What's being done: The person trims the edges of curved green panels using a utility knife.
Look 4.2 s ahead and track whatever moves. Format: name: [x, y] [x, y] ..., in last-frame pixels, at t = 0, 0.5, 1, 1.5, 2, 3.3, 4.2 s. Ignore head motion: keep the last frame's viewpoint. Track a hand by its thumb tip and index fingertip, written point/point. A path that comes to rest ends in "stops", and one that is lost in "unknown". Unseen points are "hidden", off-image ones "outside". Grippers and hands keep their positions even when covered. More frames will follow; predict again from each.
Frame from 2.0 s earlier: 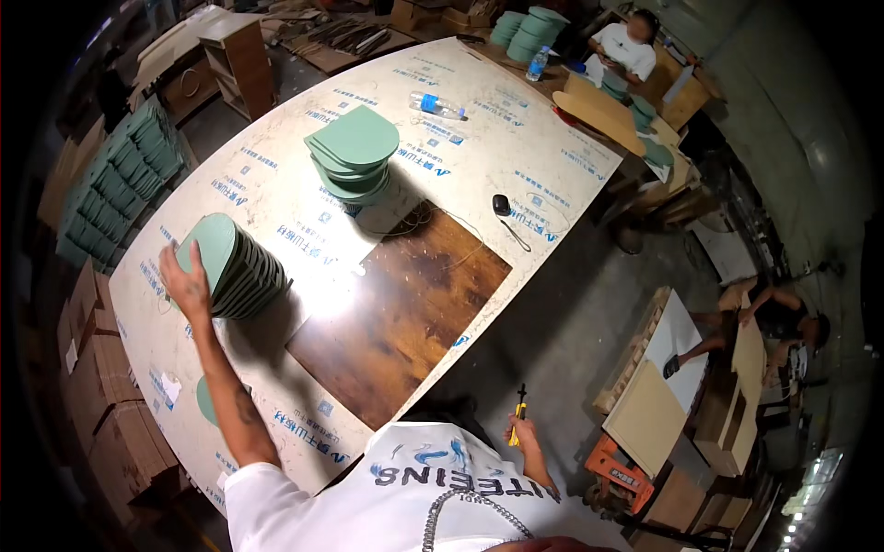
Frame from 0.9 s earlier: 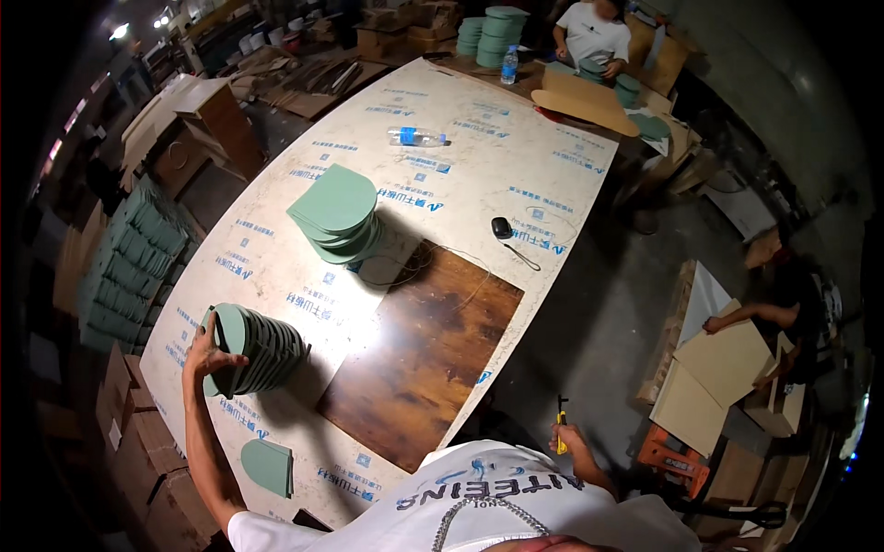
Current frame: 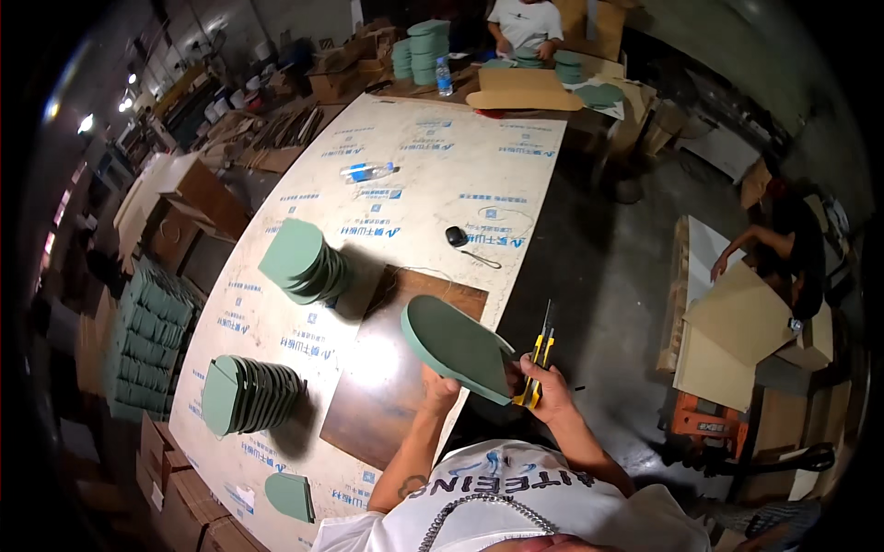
yellow and black utility knife: [539, 359] [614, 340] [680, 327] [668, 261] [660, 187] [626, 79] [556, 88]
curved green panel with loose edge strip: [459, 346] [566, 355] [633, 343] [623, 273] [628, 189] [601, 78] [545, 94]
curved green panel: hidden hidden hidden hidden hidden [495, 72] [492, 36]
left hand: [449, 359]/[459, 344] [574, 406]/[551, 344] [598, 354]/[592, 352] [594, 278]/[588, 285] [609, 183]/[599, 195] [504, 82]/[484, 67] [498, 37]/[491, 39]
right hand: [525, 361]/[522, 363] [588, 367]/[591, 364] [654, 343]/[661, 341] [650, 273]/[647, 270] [651, 196]/[641, 198] [621, 83]/[619, 90] [555, 86]/[559, 97]

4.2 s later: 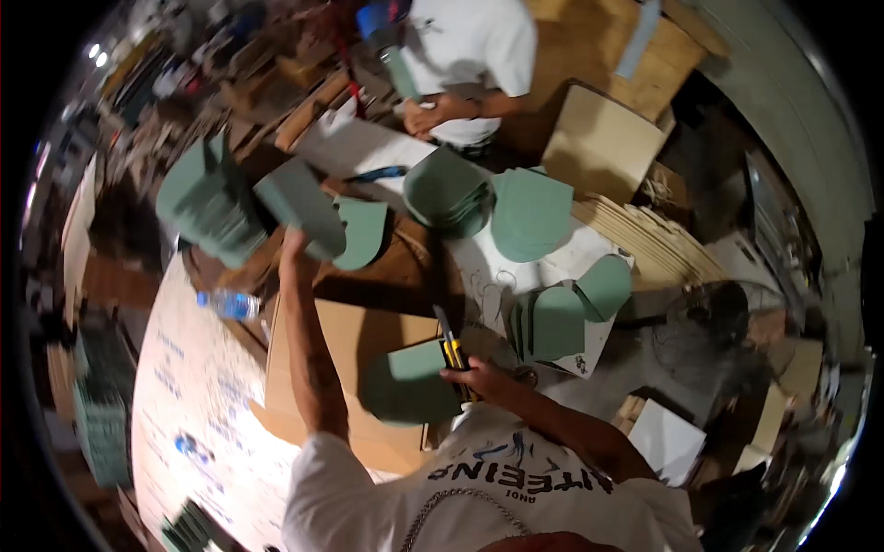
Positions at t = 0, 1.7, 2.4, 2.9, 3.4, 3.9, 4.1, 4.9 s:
yellow and black utility knife: [453, 352] [675, 314] [687, 319] [661, 343] [650, 333] [631, 348] [629, 348] [620, 354]
curved green panel with loose edge strip: [412, 384] [393, 395] stops
curved green panel: [301, 207] [542, 328] [576, 365] [532, 331] [529, 344] [501, 373] [501, 377] [497, 383]
left hand: [302, 234]/[314, 193] [445, 382]/[468, 318] [491, 386]/[497, 362] [452, 399]/[424, 322] [460, 349]/[457, 319] [434, 347]/[407, 313] [437, 349]/[411, 315] [429, 345]/[410, 315]
right hand: [442, 371]/[451, 375] [643, 324]/[644, 288] [677, 320]/[639, 312] [639, 348]/[636, 315] [608, 375]/[619, 335] [595, 376]/[595, 342] [590, 373]/[588, 342] [591, 383]/[583, 340]

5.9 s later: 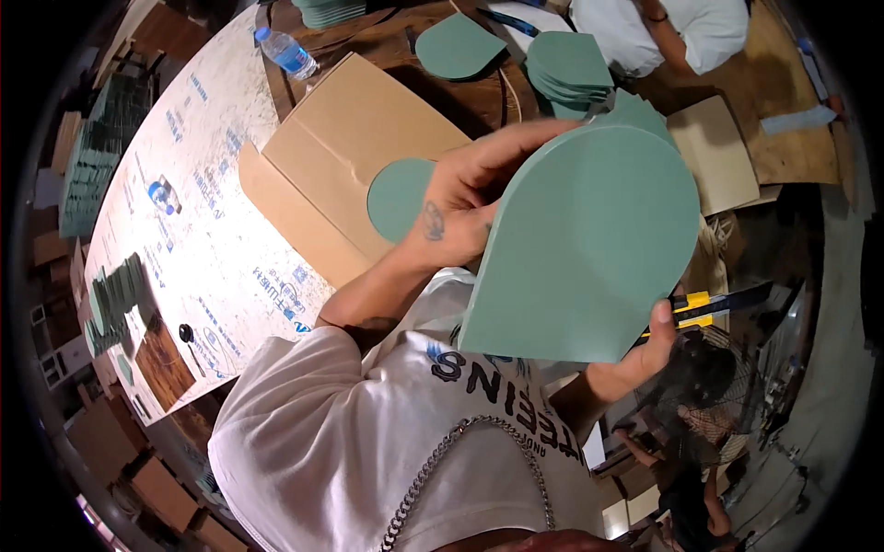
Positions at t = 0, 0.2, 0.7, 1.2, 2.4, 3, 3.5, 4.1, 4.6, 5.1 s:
yellow and black utility knife: [698, 309] [677, 267] [629, 310] [617, 287] [596, 317] [592, 301] stops
curved green panel: [583, 248] [585, 279] [616, 176] [561, 164] [460, 41] stops
left hand: [564, 209]/[583, 132] [549, 191]/[568, 164] [509, 162]/[524, 154] [500, 140]/[513, 142] [395, 54]/[387, 45] [387, 68]/[378, 59] stops
right hand: [660, 308]/[656, 271] [678, 278]/[652, 231] [664, 279]/[634, 271] [635, 270]/[616, 243] [611, 304]/[598, 285] [607, 287]/[592, 268] stops

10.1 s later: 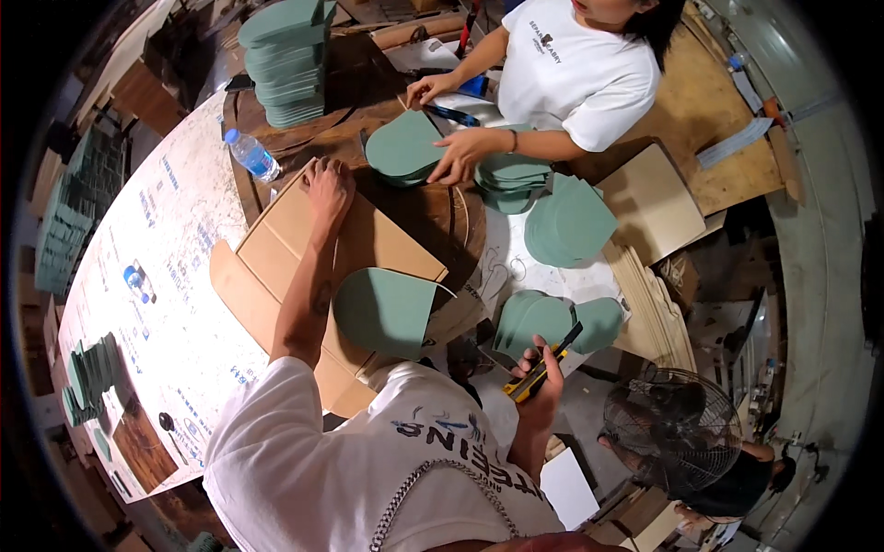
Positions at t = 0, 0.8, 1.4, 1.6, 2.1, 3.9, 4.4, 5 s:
yellow and black utility knife: [541, 366] [543, 367] [593, 369] [594, 388] [595, 398] [625, 431] [642, 442] [642, 422]
curved green panel: [405, 142] [409, 131] [499, 283] [502, 301] [506, 307] [501, 324] [515, 323] [522, 337]
left hand: [346, 170]/[337, 162] [377, 122]/[376, 124] [539, 127]/[559, 123] [539, 131]/[556, 130] [549, 142]/[556, 140] [431, 201]/[439, 167] [372, 181]/[392, 145] [371, 213]/[389, 173]
right hand: [550, 350]/[537, 338] [552, 351]/[539, 340] [608, 354]/[555, 363] [618, 369]/[568, 378] [616, 380]/[566, 377] [590, 412]/[601, 384] [613, 415]/[625, 399] [599, 403]/[608, 385]

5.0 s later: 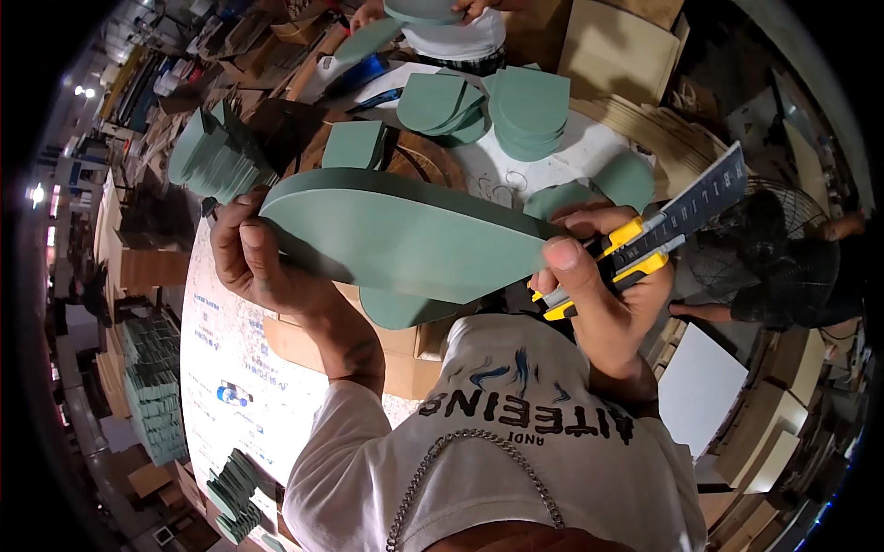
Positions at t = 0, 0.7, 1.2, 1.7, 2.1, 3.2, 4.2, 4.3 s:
yellow and black utility knife: [635, 248] [639, 256] [633, 270] [646, 244] [639, 240] [681, 284] [645, 267] [643, 272]
curved green panel: [407, 235] [406, 241] [433, 263] [464, 270] [474, 281] [513, 256] [551, 249] [557, 258]
left hand: [241, 231]/[243, 200] [237, 244]/[242, 210] [313, 205]/[322, 190] [399, 194]/[419, 183] [455, 209]/[476, 201] [426, 268]/[438, 227] [466, 287]/[472, 249] [465, 286]/[473, 250]
right hand: [546, 253]/[563, 228] [564, 252]/[571, 215] [564, 248]/[568, 220] [589, 220]/[588, 215] [593, 219]/[587, 225] [590, 272]/[612, 222] [657, 242]/[649, 214] [660, 243]/[642, 216]

